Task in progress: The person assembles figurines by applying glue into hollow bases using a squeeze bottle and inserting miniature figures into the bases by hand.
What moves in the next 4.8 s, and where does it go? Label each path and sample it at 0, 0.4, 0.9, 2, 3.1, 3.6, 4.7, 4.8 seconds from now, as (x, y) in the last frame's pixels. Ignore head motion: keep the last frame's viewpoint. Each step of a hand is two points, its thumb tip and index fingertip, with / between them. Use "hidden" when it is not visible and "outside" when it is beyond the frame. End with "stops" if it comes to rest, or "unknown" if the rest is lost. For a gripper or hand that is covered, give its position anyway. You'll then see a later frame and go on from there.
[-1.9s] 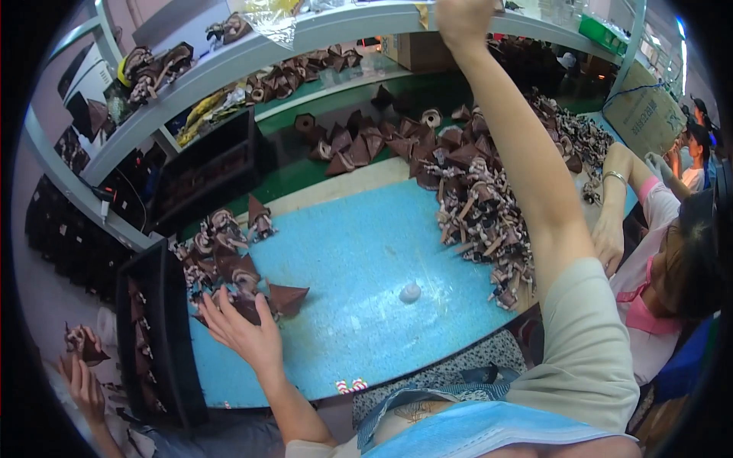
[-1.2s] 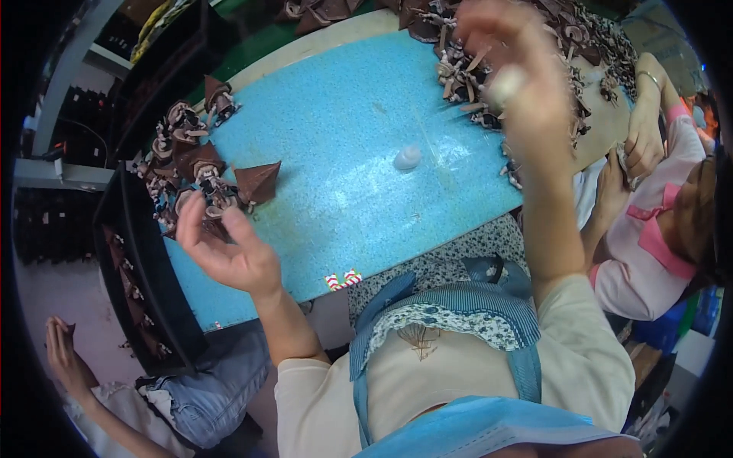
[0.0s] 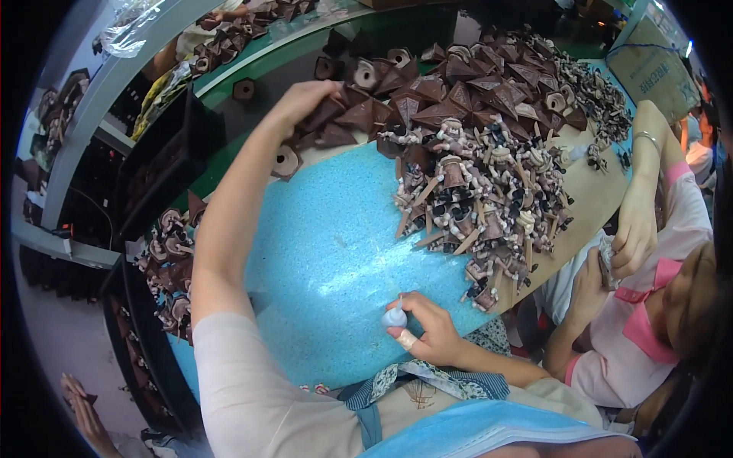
translucent glue squeeze bottle: (394, 319) (403, 315) (397, 318) (449, 324) (460, 325) (471, 317) (427, 388) (427, 388)
brown hollow cone base: hidden hidden (394, 269) (394, 269) (394, 269) (384, 333) (394, 365) (395, 365)
crumpled white cloth: hidden (554, 203) (554, 203) (554, 203) (386, 233) stops
brown hollow cone base: (283, 161) (294, 178) stops
left hand: (339, 87)/(341, 98) (292, 71)/(288, 76) (342, 65)/(350, 67) (410, 271)/(399, 242) (388, 270)/(352, 242) (388, 341)/(375, 326) (422, 398)/(398, 344) (422, 398)/(398, 344)
right hand: (390, 333)/(393, 309) (396, 333)/(399, 309) (389, 335)/(391, 311) (443, 329)/(435, 303) (457, 324)/(450, 299) (469, 321)/(472, 291) (439, 395)/(448, 369) (438, 396)/(450, 369)

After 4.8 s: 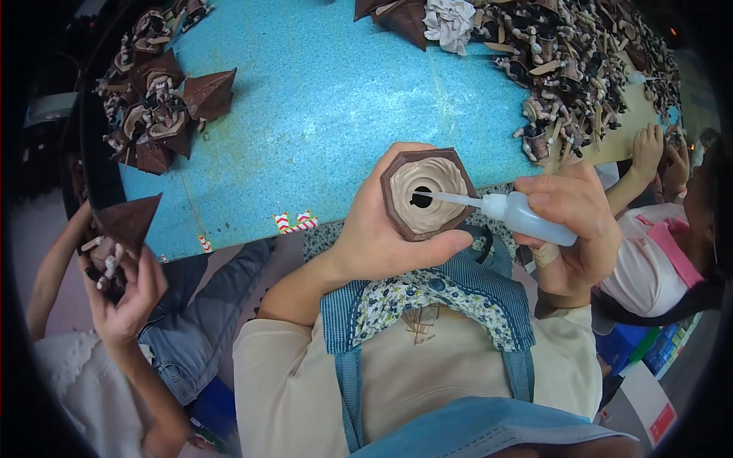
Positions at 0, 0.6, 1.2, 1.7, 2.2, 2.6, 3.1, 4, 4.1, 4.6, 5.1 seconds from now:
translucent glue squeeze bottle: (527, 216) (562, 187) (462, 82) (448, 79) stops
brown hollow cone base: (427, 194) (422, 187) (417, 197) (430, 170) (413, 173) (430, 172) (447, 184) (437, 178) (445, 184) (444, 177) (448, 188)
miniature figure: hidden (543, 143) (543, 143) (543, 143) (504, 146) (518, 156) (513, 182) (502, 197) (505, 197) (503, 192) (518, 179)
left hand: (464, 250)/(443, 159) (464, 232)/(434, 159) (435, 232)/(411, 150) (452, 190)/(419, 142) (454, 172)/(386, 158) (474, 202)/(402, 138) (488, 222)/(455, 138) (477, 218)/(446, 153) (478, 222)/(455, 162) (484, 215)/(445, 154) (483, 232)/(448, 161)
right hand: (511, 245)/(539, 201) (542, 210)/(570, 164) (454, 99)/(465, 69) (520, 155)/(546, 129) (517, 151)/(508, 107) (510, 170)/(523, 132) (513, 199)/(503, 164) (476, 217)/(504, 174) (477, 213)/(501, 173) (477, 206)/(493, 173) (510, 194)/(519, 163)

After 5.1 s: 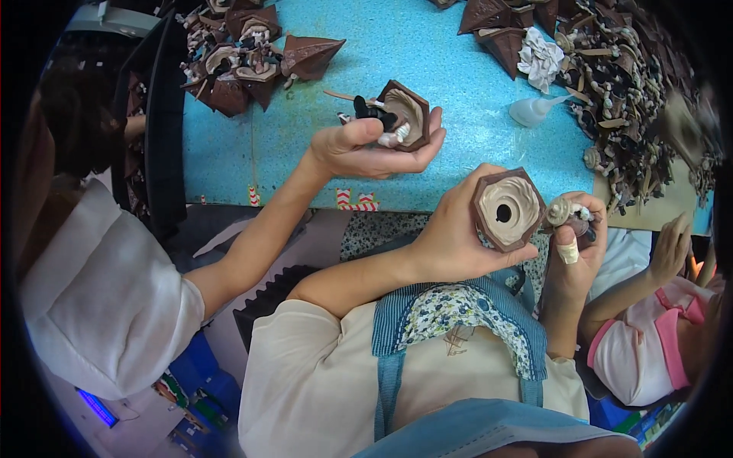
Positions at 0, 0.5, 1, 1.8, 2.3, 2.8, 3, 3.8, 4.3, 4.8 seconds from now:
brown hollow cone base: (507, 211) (501, 214) (502, 231) (498, 253) (499, 254) (487, 280) (476, 273) (483, 281) (479, 279) (476, 297)
miniature figure: (570, 218) (571, 220) (559, 247) (541, 265) (552, 269) (529, 286) (519, 287) (523, 287) (520, 286) (508, 304)
left hand: (530, 259)/(515, 185) (520, 263)/(509, 179) (523, 276)/(533, 206) (517, 292)/(535, 229) (523, 296)/(545, 231) (493, 345)/(535, 300) (507, 318)/(524, 265) (498, 328)/(524, 277) (502, 329)/(526, 274) (474, 347)/(508, 322)
right hand: (561, 230)/(573, 205) (559, 235)/(571, 205) (539, 254)/(554, 233) (522, 282)/(541, 255) (537, 279)/(549, 252) (539, 305)/(540, 273) (518, 301)/(533, 275) (582, 243)/(609, 197) (586, 262)/(588, 218) (521, 327)/(518, 298)

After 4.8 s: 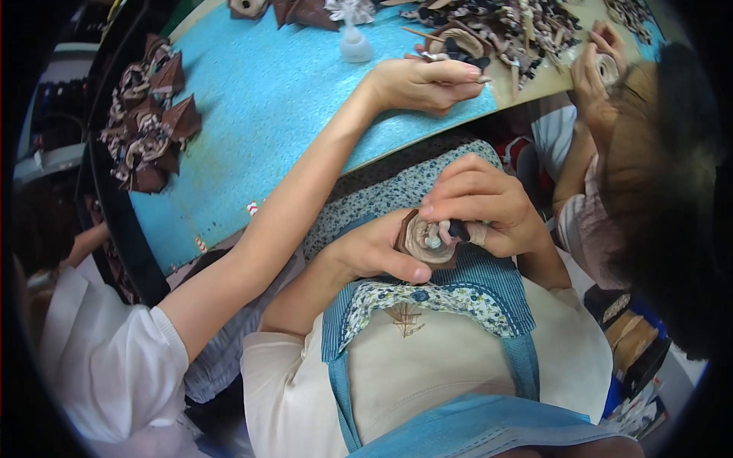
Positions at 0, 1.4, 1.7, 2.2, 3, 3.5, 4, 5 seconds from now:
brown hollow cone base: (426, 240) (210, 52) stops
miniature figure: (448, 231) (217, 28) stops
assembled figurine on brown cone base: (458, 47) (458, 47) (458, 47) (458, 47) (458, 47) (144, 218) (222, 217) (326, 150)
left hand: (419, 289)/(458, 249) (363, 202)/(374, 156) (434, 220)/(438, 195) (403, 196)/(402, 172) (79, 224)/(70, 251) (118, 260)/(89, 253) (169, 329)/(121, 292) (287, 187)/(281, 114)
right hand: (458, 246)/(433, 217) (494, 98)/(511, 54) (482, 64)/(486, 29) (422, 94)/(421, 62) (219, 166)/(205, 153) (115, 213)/(124, 205) (146, 246)/(151, 225) (252, 158)/(177, 142)

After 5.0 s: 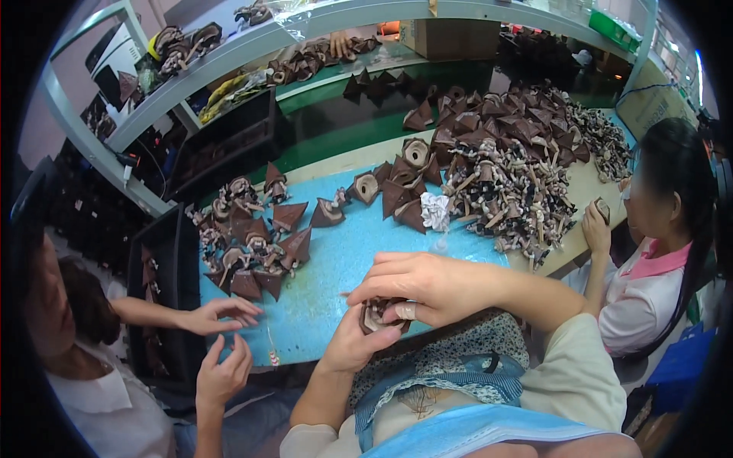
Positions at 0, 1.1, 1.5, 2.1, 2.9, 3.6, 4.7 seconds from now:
assembled figurine on brown cone base: (384, 315) (384, 302) (414, 319) (416, 336) (424, 348) (431, 351) (437, 369)
yellow-handled knife: hidden hidden (541, 140) (469, 240) (476, 265) (481, 282) (496, 322)
left hand: (400, 330)/(391, 286) (383, 293)/(366, 259) (407, 319)/(383, 268) (439, 337)/(415, 287) (451, 341)/(420, 297) (461, 341)/(433, 296) (489, 357)/(476, 308)

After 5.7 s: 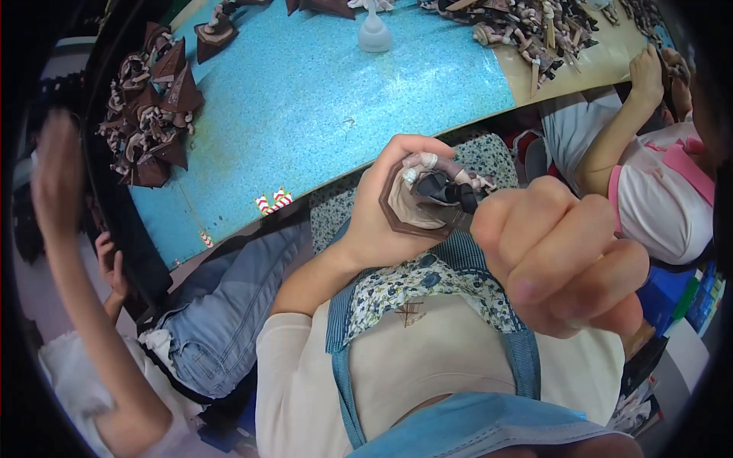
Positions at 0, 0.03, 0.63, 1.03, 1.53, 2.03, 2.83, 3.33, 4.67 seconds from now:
assembled figurine on brown cone base: (426, 195) (427, 197) (431, 215) (408, 199) (418, 200) (418, 205) (359, 195) (283, 155) (181, 193)
yellow-handled knife: (463, 219) (466, 222) (442, 247) (415, 230) (429, 232) (426, 243) (327, 145) (280, 101) hidden
left hand: (459, 231)/(448, 151) (459, 233)/(448, 152) (454, 250)/(460, 180) (444, 234)/(435, 160) (452, 235)/(442, 156) (453, 252)/(444, 163) (412, 224)/(379, 136) (357, 171)/(287, 116) (184, 223)/(174, 205)
right hand: (633, 314)/(562, 315) (632, 320)/(561, 320) (582, 373)/(520, 350) (591, 335)/(513, 326) (594, 342)/(520, 330) (564, 373)/(499, 346) (382, 190)/(331, 163) (279, 135)/(264, 105) unknown

